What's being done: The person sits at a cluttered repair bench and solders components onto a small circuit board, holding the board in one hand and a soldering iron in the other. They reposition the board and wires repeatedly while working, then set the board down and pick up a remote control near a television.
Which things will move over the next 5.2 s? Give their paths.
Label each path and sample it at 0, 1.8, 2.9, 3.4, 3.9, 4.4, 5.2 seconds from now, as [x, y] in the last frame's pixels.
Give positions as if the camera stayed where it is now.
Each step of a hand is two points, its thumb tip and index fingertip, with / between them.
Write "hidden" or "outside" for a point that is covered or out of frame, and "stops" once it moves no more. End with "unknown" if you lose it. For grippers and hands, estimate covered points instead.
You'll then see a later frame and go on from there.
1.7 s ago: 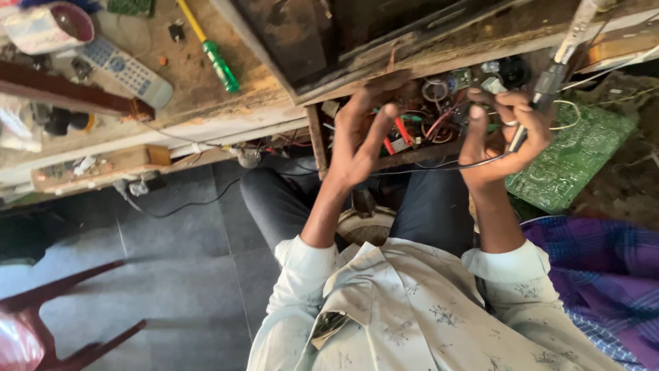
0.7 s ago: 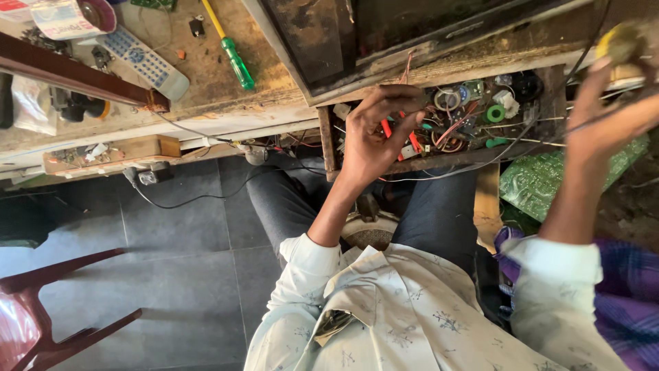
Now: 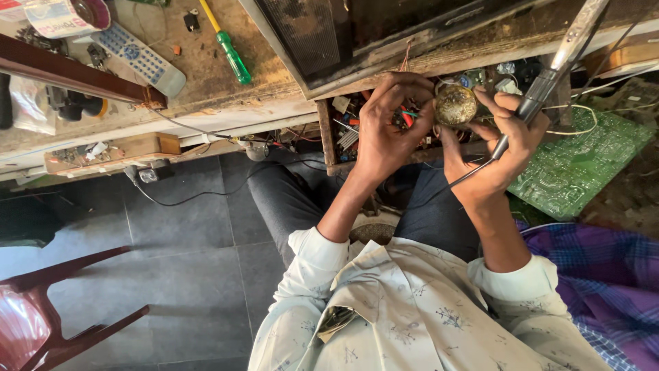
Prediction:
soldering iron with black handle: [546, 80] hidden [556, 86] [552, 82] [553, 72] [552, 59] [548, 55]
small green circuit board in black casing: hidden hidden [435, 106] [462, 114] [467, 109] [460, 99] [459, 103]
thin red and orange wire pair: [407, 58] [403, 62] [402, 69] [414, 70] [416, 67] [409, 62] [409, 59]
left hand: [430, 106]/[427, 95] [385, 100]/[380, 90] [391, 107]/[393, 93] [382, 111]/[386, 106] [411, 117]/[413, 106] [430, 119]/[430, 113] [432, 116]/[433, 105]
right hand: [441, 125]/[499, 107] [624, 12]/[632, 18] [426, 122]/[465, 97] [469, 126]/[521, 115] [475, 117]/[525, 107] [469, 110]/[527, 91] [467, 111]/[524, 89]

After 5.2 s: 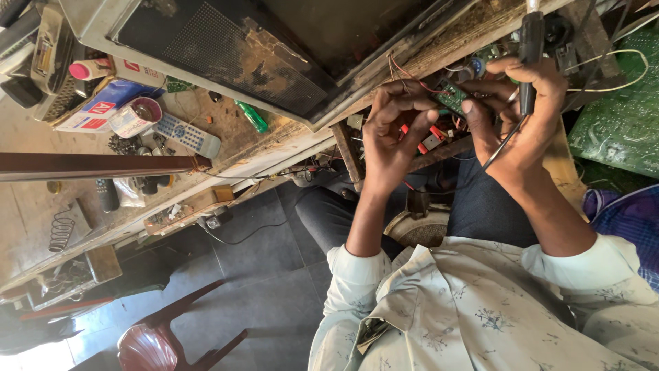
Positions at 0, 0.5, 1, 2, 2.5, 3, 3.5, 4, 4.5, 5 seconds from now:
soldering iron with black handle: [532, 26] [521, 32] [527, 34] [522, 159] [515, 160] stops
right hand: [466, 102]/[514, 68] [458, 106]/[503, 73] [477, 109]/[515, 77] [560, 189]/[558, 157] [540, 190]/[547, 161] [535, 188]/[540, 159] [551, 191]/[556, 160] [539, 186]/[543, 158] [538, 187]/[542, 158] [543, 190]/[549, 159]

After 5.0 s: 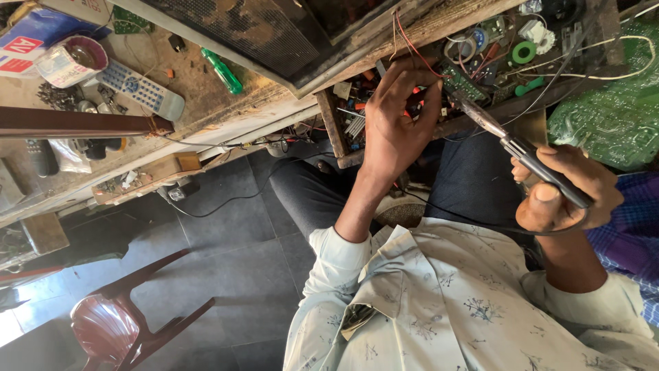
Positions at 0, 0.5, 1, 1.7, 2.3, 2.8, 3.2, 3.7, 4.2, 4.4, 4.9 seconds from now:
soldering iron with black handle: [517, 146] [516, 145] [513, 144] [572, 131] [564, 66] [567, 71] [589, 61] [553, 58] [521, 58] [486, 76] [540, 51]
small green circuit board in black casing: [462, 83] [462, 83] [462, 83] [462, 83] [461, 95] [458, 98] [471, 92] [449, 88] [406, 95] [404, 111] [435, 95]
thin red and orange wire pair: [406, 40] [405, 41] [404, 41] [405, 42] [405, 48] [400, 47] [383, 49] stops
left hand: [435, 86]/[431, 79] [435, 87]/[432, 79] [433, 86]/[431, 78] [435, 86]/[430, 80] [430, 89]/[429, 86] [429, 93]/[429, 88] [389, 89]/[382, 81] [398, 81]/[380, 60] [381, 112]/[375, 98] [377, 112]/[379, 106] [411, 101]/[411, 78]
right hand: [541, 181]/[551, 148] [538, 178]/[549, 147] [536, 174]/[547, 142] [589, 171]/[618, 147] [488, 123]/[542, 95] [487, 126]/[545, 104] [506, 112]/[571, 85] [480, 100]/[522, 77] [450, 108]/[495, 79] [423, 127]/[467, 99] [444, 109]/[509, 81]

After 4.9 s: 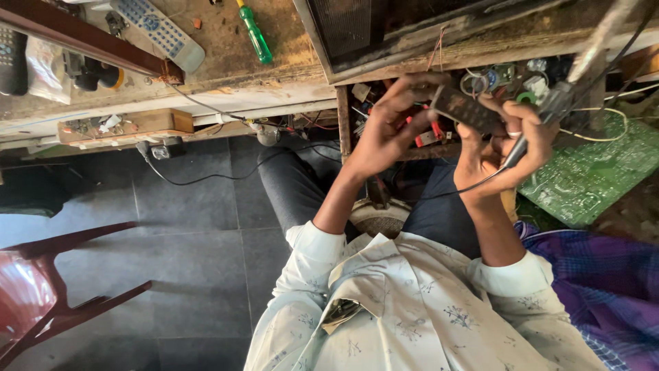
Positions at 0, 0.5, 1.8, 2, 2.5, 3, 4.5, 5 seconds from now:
soldering iron with black handle: [561, 95] [592, 80] [593, 79] [582, 84] [575, 87] [551, 91] [557, 91] [562, 88]
small green circuit board in black casing: [465, 110] [481, 94] [485, 95] [481, 97] [476, 105] [467, 110] [471, 113] [474, 110]
left hand: [434, 113]/[440, 93] [458, 97]/[461, 86] [463, 104]/[462, 97] [459, 106]/[454, 102] [447, 110]/[454, 99] [443, 111]/[446, 98] [443, 113]/[415, 109] [447, 108]/[422, 108]
right hand: [462, 128]/[530, 115] [483, 116]/[563, 100] [484, 116]/[565, 99] [478, 120]/[559, 100] [470, 122]/[543, 107] [461, 126]/[525, 111] [461, 131]/[532, 113] [465, 126]/[535, 109]

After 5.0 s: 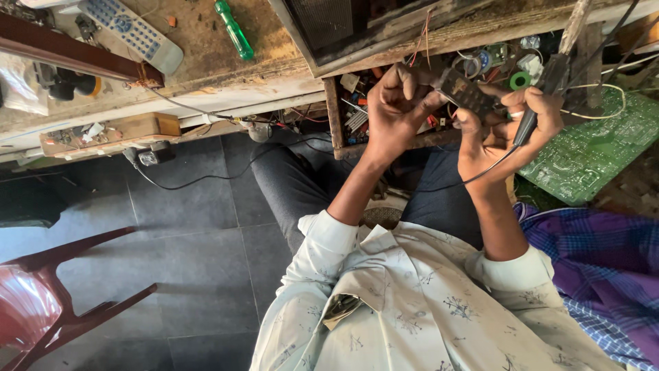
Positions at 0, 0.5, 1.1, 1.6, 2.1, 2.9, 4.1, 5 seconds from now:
soldering iron with black handle: [557, 67] [559, 68] [553, 72] [545, 73] [526, 93] [474, 94] [538, 131] [517, 135]
small green circuit board in black casing: [466, 95] [464, 94] [462, 94] [457, 92] [450, 91] [414, 93] [390, 99] [386, 99]
left hand: [438, 94]/[413, 96] [436, 95]/[414, 93] [434, 97]/[401, 103] [435, 95]/[420, 100] [430, 92]/[429, 82] [414, 105]/[413, 88] [400, 96]/[409, 90] [396, 93]/[401, 88]
right hand: [458, 112]/[530, 91] [458, 114]/[532, 90] [458, 116]/[525, 94] [453, 109]/[506, 101] [444, 111]/[484, 110] [425, 121]/[455, 120] [599, 145]/[565, 133] [553, 154]/[561, 142]

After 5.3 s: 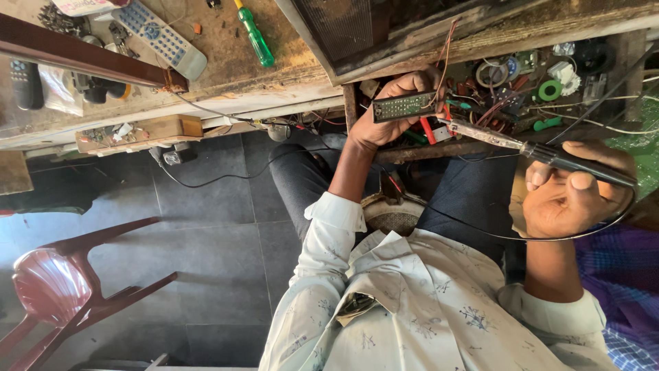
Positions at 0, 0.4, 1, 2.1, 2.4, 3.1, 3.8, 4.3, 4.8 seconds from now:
soldering iron with black handle: [535, 150] [534, 152] [532, 152] [531, 152] [531, 153] [530, 153] [530, 154] [527, 154] [513, 141]
right hand: [576, 177]/[580, 157] [577, 177]/[575, 151] [580, 175]/[574, 151] [576, 172]/[578, 158] [567, 171]/[569, 175] [567, 177]/[571, 173] [577, 173]/[579, 162] [564, 179]/[570, 154] [545, 167]/[550, 138]

